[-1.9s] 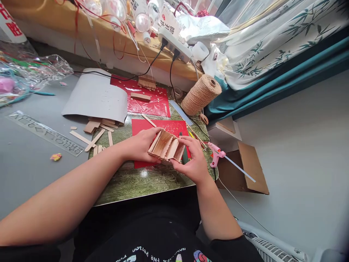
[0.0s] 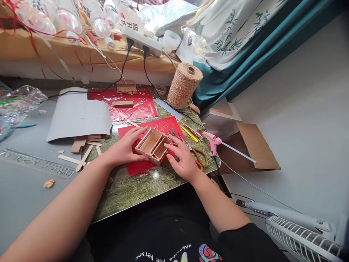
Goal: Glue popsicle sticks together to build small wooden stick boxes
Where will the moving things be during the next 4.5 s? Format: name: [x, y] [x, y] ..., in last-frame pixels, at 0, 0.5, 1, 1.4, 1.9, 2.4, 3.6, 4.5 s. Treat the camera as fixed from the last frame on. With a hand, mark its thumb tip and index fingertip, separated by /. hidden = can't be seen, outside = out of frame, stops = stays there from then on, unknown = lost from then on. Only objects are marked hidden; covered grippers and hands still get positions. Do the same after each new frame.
large popsicle-stick box with divider: [153, 145] [155, 144] [156, 142] [156, 141] [158, 139] stops
small popsicle-stick drawer box: [160, 149] [161, 147] [162, 146] [161, 144] [158, 142] [157, 142] stops
left hand: [148, 159]/[149, 129] [152, 159]/[151, 130] [151, 157]/[149, 131] [148, 150]/[146, 131] [149, 150]/[153, 135] [152, 147]/[152, 138] [150, 149]/[151, 139] [153, 147]/[151, 135]
right hand: [169, 157]/[164, 146] [160, 164]/[158, 164] [160, 165]/[159, 165] [176, 145]/[175, 141] [171, 150]/[171, 148] [159, 154]/[170, 130] [155, 155]/[170, 132] [156, 153]/[169, 131]

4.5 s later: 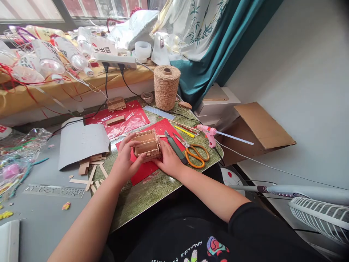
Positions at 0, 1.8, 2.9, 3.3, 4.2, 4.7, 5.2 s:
large popsicle-stick box with divider: [147, 145] [163, 144] [151, 158] [150, 159] [150, 166] [148, 160] [152, 159]
small popsicle-stick drawer box: [147, 148] [124, 156] hidden hidden hidden hidden hidden
left hand: [145, 154]/[141, 144] [118, 151]/[114, 156] [148, 159]/[130, 145] [150, 162]/[128, 142] [147, 159]/[135, 142] [143, 154]/[135, 145] [147, 155]/[134, 140]
right hand: [152, 159]/[159, 135] [162, 159]/[176, 133] [173, 158]/[170, 153] [168, 163]/[166, 161] [169, 170]/[162, 169] [168, 174]/[162, 161] [167, 170]/[167, 164]

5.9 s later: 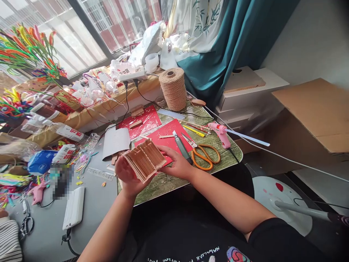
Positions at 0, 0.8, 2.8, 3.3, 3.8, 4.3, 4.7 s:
large popsicle-stick box with divider: [145, 161] [151, 160] [167, 151] [166, 150] [164, 155] [163, 157] [155, 163]
left hand: [156, 177]/[121, 159] [154, 177]/[130, 151] unknown
right hand: [157, 171]/[155, 147] [164, 158]/[163, 144] [177, 147]/[178, 137] [177, 147]/[178, 138] [173, 150]/[174, 141] [172, 151]/[173, 141] [167, 157]/[168, 146]

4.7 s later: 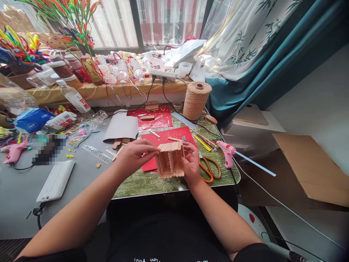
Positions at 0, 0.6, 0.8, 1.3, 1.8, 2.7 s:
large popsicle-stick box with divider: [171, 159] [172, 157] [171, 158] [167, 165] [171, 158] [168, 167]
left hand: [157, 153]/[161, 152] [156, 152]/[158, 152] [152, 154]/[154, 155] [148, 165]/[148, 167] [139, 167]/[135, 167] [163, 182]/[155, 148]
right hand: [182, 157]/[185, 148] [183, 160]/[190, 151] [182, 163]/[188, 153] [177, 169]/[181, 156] [181, 158]/[187, 149] [179, 161]/[177, 156]

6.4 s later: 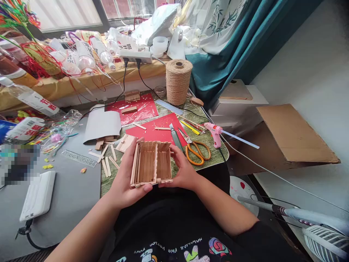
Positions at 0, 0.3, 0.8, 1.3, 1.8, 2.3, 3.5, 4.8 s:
large popsicle-stick box with divider: [152, 163] [150, 158] [152, 158] [153, 159] [152, 159] [154, 158] [149, 158] [146, 144]
left hand: [151, 188]/[136, 141] [125, 163]/[143, 144] [130, 152]/[145, 144] [151, 160]/[153, 148] [154, 168]/[155, 151] [156, 176]/[142, 144] unknown
right hand: [161, 189]/[168, 144] [155, 177]/[168, 139] [160, 169]/[160, 143] [156, 169]/[161, 147] [156, 176]/[161, 148] [158, 174]/[163, 146] [161, 172]/[152, 171] [163, 170]/[158, 161]

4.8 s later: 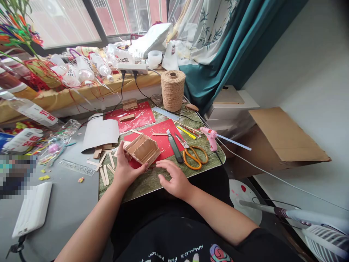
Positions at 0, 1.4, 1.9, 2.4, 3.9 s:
large popsicle-stick box with divider: [143, 151] [138, 155] [107, 155] [84, 149] [143, 175]
left hand: [147, 167]/[122, 142] [125, 166]/[135, 152] [89, 168]/[107, 151] [68, 165]/[82, 152] [121, 182]/[135, 162]
right hand: [161, 176]/[156, 167] [145, 157]/[153, 160] [197, 142]/[188, 149] [178, 147]/[175, 139] [159, 170]/[153, 162]

